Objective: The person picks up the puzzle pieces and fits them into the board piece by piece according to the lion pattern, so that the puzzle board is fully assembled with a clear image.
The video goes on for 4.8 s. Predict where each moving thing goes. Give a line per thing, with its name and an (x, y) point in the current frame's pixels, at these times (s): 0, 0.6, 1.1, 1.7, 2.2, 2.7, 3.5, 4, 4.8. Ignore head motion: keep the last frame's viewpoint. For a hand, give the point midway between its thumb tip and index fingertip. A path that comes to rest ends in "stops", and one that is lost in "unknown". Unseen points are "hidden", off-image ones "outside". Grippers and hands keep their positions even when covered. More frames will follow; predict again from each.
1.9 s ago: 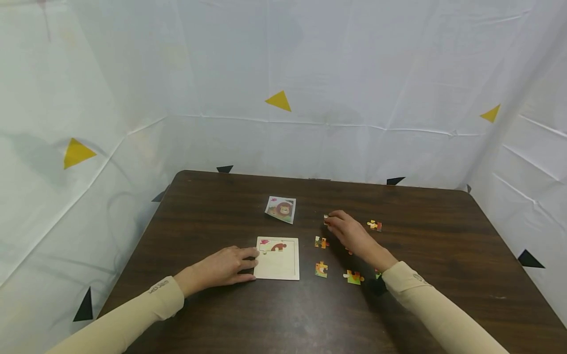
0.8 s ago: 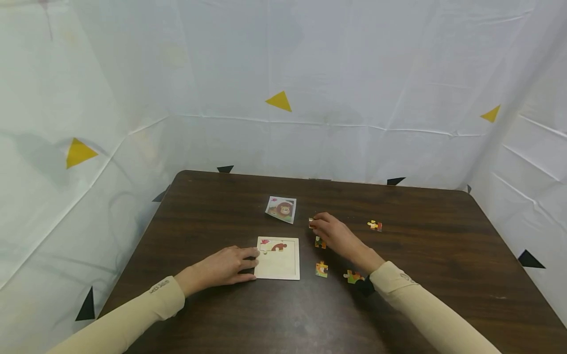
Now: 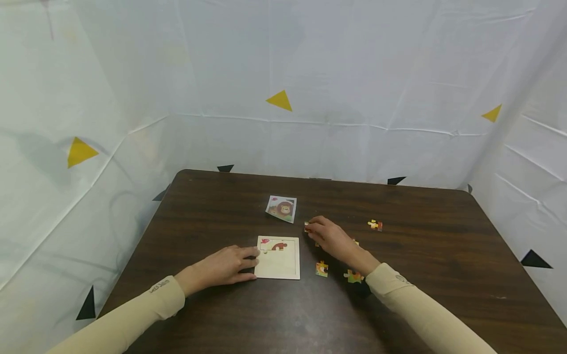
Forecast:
white, green and brown corner puzzle piece: (307, 227) (300, 230) (296, 232) (290, 239) (287, 241) stops
right hand: (308, 230) (301, 233) (297, 235) (292, 243) (290, 246) (288, 247) (288, 247) (291, 246) (342, 219)

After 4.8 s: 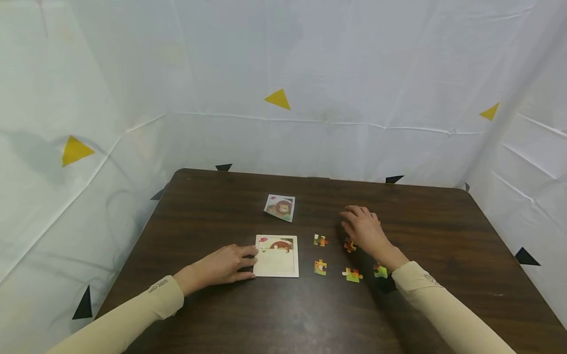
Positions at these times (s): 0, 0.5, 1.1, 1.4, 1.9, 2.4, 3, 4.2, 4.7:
white, green and orange edge puzzle piece: (320, 240) (320, 240) (320, 240) (320, 240) (319, 240) (318, 239) (317, 239) (309, 236) (303, 236)
right hand: (341, 218) (351, 222) (335, 232) (325, 237) (323, 240) (318, 240) (318, 239) (312, 240) (307, 241)

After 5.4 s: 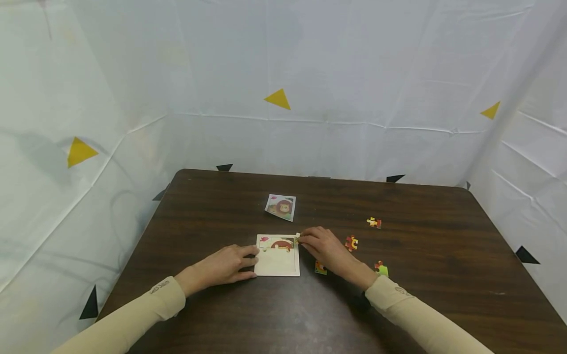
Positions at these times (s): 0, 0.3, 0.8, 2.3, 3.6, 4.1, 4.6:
white, green and orange edge puzzle piece: (299, 238) (298, 238) (297, 239) (290, 245) (271, 251) (267, 254) (266, 254)
right hand: (303, 242) (302, 242) (301, 243) (296, 245) (276, 251) (272, 253) (271, 254)

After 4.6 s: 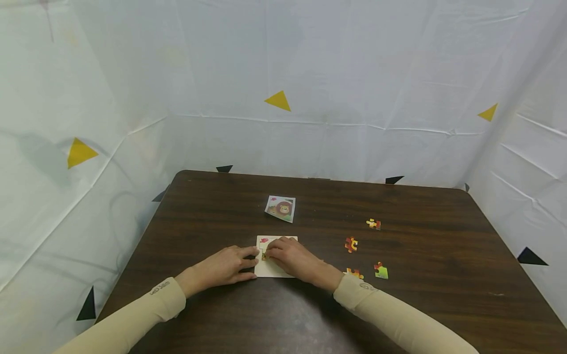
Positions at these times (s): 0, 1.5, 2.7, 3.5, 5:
right hand: (271, 255) (269, 255) (295, 239) (345, 234) (347, 241)

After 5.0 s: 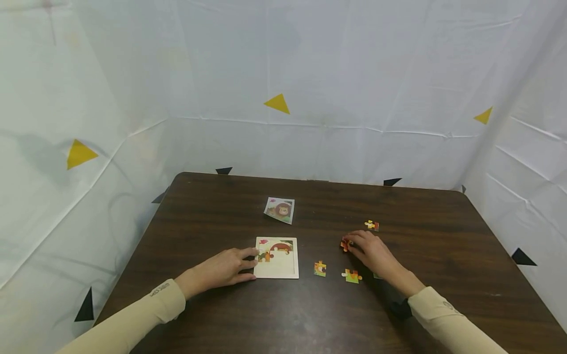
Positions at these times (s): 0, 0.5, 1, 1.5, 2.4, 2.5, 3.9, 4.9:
red and orange center puzzle piece: (346, 245) (341, 240) (338, 238) (328, 238) (316, 238) (316, 238) (299, 242) (293, 247)
right hand: (345, 242) (342, 238) (339, 237) (328, 238) (319, 238) (318, 238) (301, 243) (296, 245)

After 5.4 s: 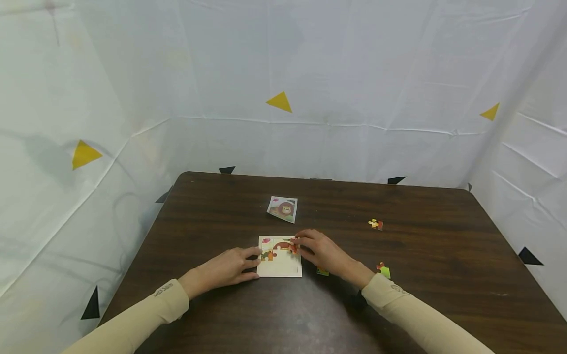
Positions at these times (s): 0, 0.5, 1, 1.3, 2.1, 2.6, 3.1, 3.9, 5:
red and orange center puzzle piece: (294, 248) (293, 250) (290, 252) (288, 252) (286, 253) (283, 254) (280, 255) stops
right hand: (297, 245) (296, 247) (293, 248) (293, 248) (289, 251) (287, 251) (284, 253) stops

